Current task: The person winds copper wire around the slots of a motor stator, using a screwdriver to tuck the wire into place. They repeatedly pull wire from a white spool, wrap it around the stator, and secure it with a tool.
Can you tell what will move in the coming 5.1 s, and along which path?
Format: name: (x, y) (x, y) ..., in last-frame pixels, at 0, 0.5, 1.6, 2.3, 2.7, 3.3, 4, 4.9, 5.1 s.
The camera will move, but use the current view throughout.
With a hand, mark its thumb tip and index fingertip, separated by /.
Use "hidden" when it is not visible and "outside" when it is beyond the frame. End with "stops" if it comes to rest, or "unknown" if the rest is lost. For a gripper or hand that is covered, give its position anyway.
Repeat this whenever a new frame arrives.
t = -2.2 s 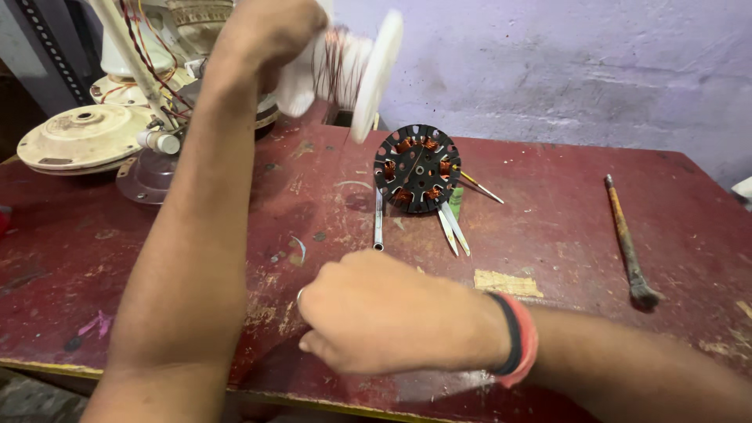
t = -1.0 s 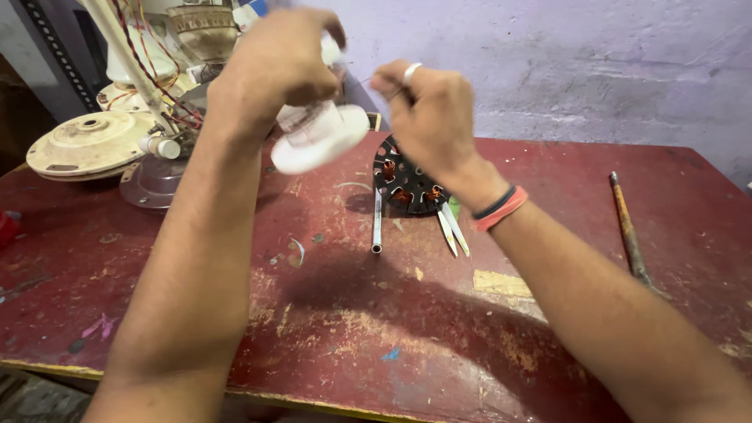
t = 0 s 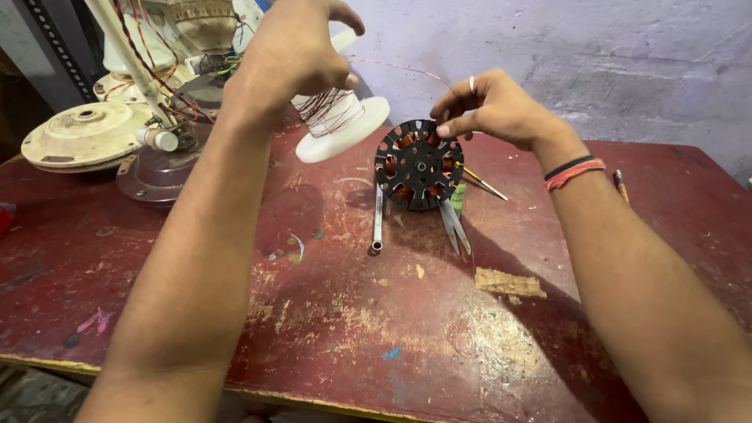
white plastic wire spool: (329, 108) (330, 104) (291, 169) (293, 154) stops
black motor stator with copper coils: (418, 166) (418, 164) (417, 164) (419, 147) (420, 108) (411, 32) outside (451, 122) (454, 118)
thin copper wire strand: (417, 68) (419, 63) (398, 77) (410, 98) hidden hidden hidden (436, 206) (448, 160)
left hand: (347, 84)/(355, 30) (342, 72)/(353, 18) (320, 157)/(309, 132) (402, 88)/(403, 87) (365, 70)/(384, 83) (384, 95)/(404, 86) (366, 63)/(369, 23) (449, 115)/(448, 98) (446, 117)/(452, 97)
right hand: (444, 133)/(436, 118) (444, 125)/(438, 120) (428, 123)/(414, 116) (428, 120)/(410, 110) (431, 111)/(415, 103) (428, 83)/(416, 68) (499, 71)/(498, 77) (434, 214)/(426, 220) (468, 148)/(458, 155)

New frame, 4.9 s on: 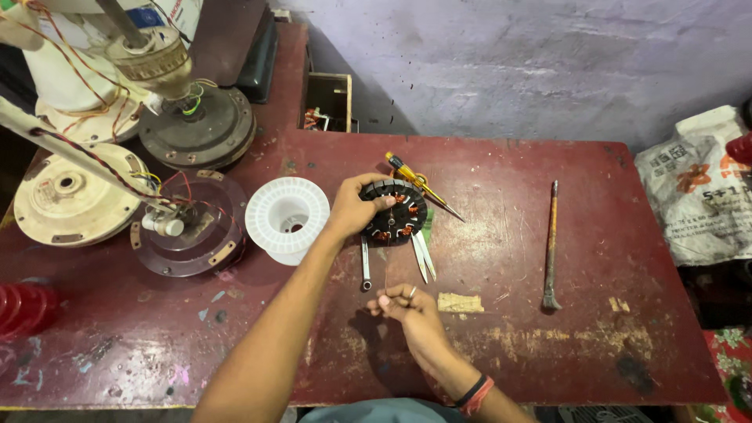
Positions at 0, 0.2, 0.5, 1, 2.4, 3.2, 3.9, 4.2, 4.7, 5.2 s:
yellow-handled screwdriver: (419, 183) (419, 183) (419, 183) (419, 183) (458, 162) (474, 230) (475, 193) (470, 198) stops
thin copper wire strand: (387, 273) (393, 238) (389, 251) (384, 274) (377, 246) (377, 246) (377, 246) (377, 246) hidden hidden
left hand: (393, 202)/(392, 182) (391, 204)/(395, 183) (391, 201)/(395, 183) (393, 201)/(394, 184) (391, 206)/(394, 180) (391, 203)/(391, 186) (393, 202)/(387, 188) (393, 203)/(387, 187) (396, 227)/(377, 210) (399, 195)/(399, 199)
right hand: (384, 293)/(380, 290) (402, 252)/(398, 242) (392, 212)/(388, 213) (378, 304)/(383, 310) (411, 187)/(413, 181) (428, 215)/(426, 211) (475, 223)/(479, 222) (472, 223)/(477, 221) (472, 229)/(476, 227) (470, 229)/(474, 227)

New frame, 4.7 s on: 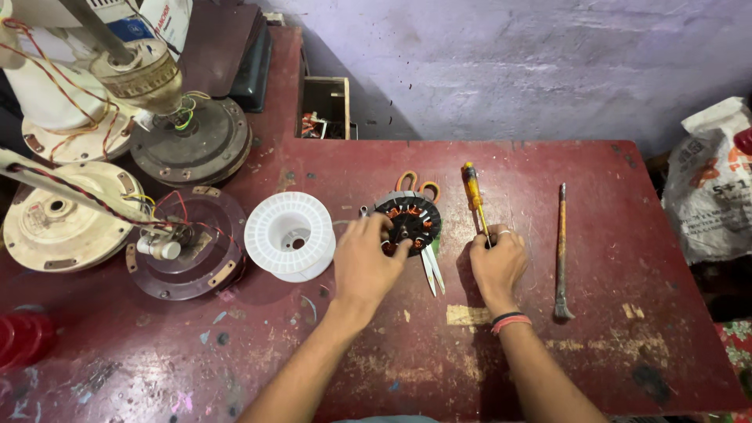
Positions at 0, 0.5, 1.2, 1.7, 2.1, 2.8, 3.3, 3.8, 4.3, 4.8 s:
thin copper wire strand: hidden hidden hidden hidden hidden hidden (324, 323) (324, 329) (325, 336) (331, 349)
left hand: (407, 242)/(386, 225) (408, 208)/(408, 211) (379, 212)/(384, 213) (373, 217)/(379, 215) (390, 261)/(397, 260) (394, 232)/(386, 227) (398, 269)/(400, 264) (401, 268)/(388, 254) (395, 298)/(398, 292) (339, 267)/(317, 236)
right hand: (483, 235)/(488, 233) (481, 236)/(486, 233) (470, 231)/(477, 223) (406, 210)/(405, 188) (413, 210)/(401, 190) (408, 211)/(396, 191) (409, 212)/(398, 191) (412, 212)/(403, 192) (412, 212)/(406, 190) (411, 221)/(406, 197)

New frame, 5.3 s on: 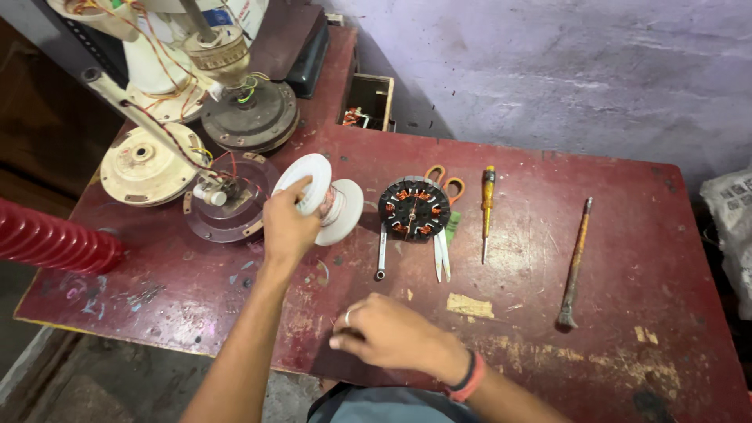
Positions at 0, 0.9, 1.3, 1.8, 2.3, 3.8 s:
white plastic wire spool: (320, 200) (252, 200) (317, 245) stops
thin copper wire strand: (336, 320) hidden hidden hidden hidden (415, 235)
left hand: (321, 208)/(309, 177) (267, 211)/(248, 205) (341, 272)/(337, 250) (406, 235)/(383, 219) (405, 208)/(404, 211) (414, 197)/(418, 173)
right hand: (334, 343)/(339, 329) (397, 254)/(387, 244) (403, 239)/(398, 229) (428, 196)/(435, 171) (424, 214)/(418, 194) (419, 205)/(426, 203)

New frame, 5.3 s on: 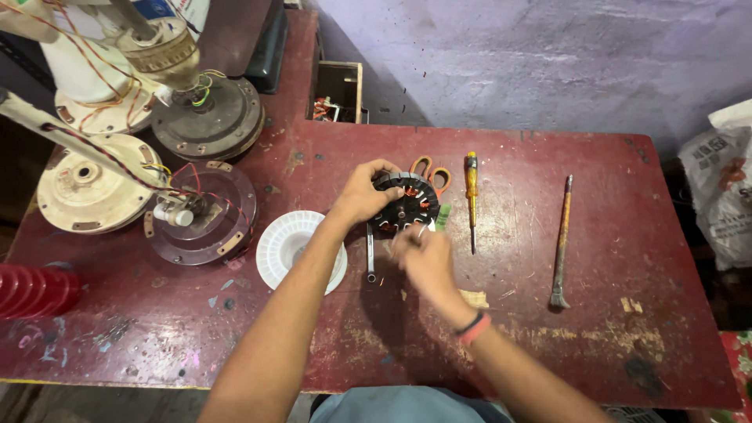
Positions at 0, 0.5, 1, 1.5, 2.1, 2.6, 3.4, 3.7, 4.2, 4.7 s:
black motor stator with copper coils: (404, 204) (405, 207) (404, 204) (401, 205) (403, 203) (406, 216) (395, 226) (396, 226) (399, 216) (407, 205)
yellow-handled screwdriver: (471, 197) (471, 197) (475, 189) (460, 170) (463, 203) (506, 191) (487, 181) (477, 181) (508, 171) (478, 210)
left hand: (401, 194)/(398, 178) (398, 198)/(405, 176) (398, 197)/(405, 172) (397, 194)/(404, 173) (397, 197)/(403, 177) (387, 217)/(407, 200) (374, 226)/(390, 213) (375, 223)/(391, 212) (380, 220)/(397, 204) (396, 204)/(403, 183)
right hand: (401, 244)/(395, 247) (466, 224)/(476, 215) (461, 216)/(461, 215) (426, 181)/(431, 175) (423, 201)/(432, 195) (460, 193)/(458, 190) (435, 197)/(438, 196) (429, 197)/(432, 197) (475, 175)/(475, 180) (474, 227)/(480, 226)

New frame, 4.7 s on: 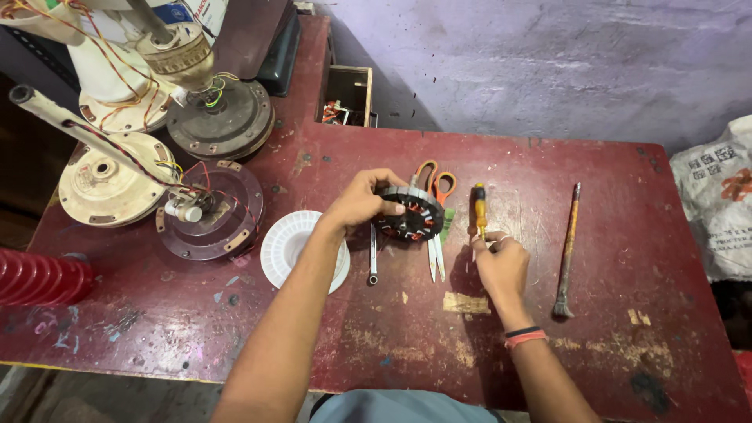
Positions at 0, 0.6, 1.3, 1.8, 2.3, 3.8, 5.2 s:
black motor stator with copper coils: (410, 214) (404, 210) (399, 212) (396, 209) (395, 211) (406, 209) (405, 210)
thin copper wire strand: hidden hidden (387, 237) (381, 231) hidden (403, 250) (396, 262)
left hand: (399, 212)/(406, 192) (395, 194)/(405, 179) (392, 189)/(399, 168) (388, 191)/(398, 165) (387, 193)/(399, 166) (402, 194)/(405, 182) (401, 199)/(401, 179)
right hand: (478, 238)/(484, 237) (421, 225)/(424, 235) (405, 199)/(406, 195) (410, 189)/(414, 184) (401, 187)/(404, 174) (408, 279)/(399, 277) (409, 216)/(406, 216)

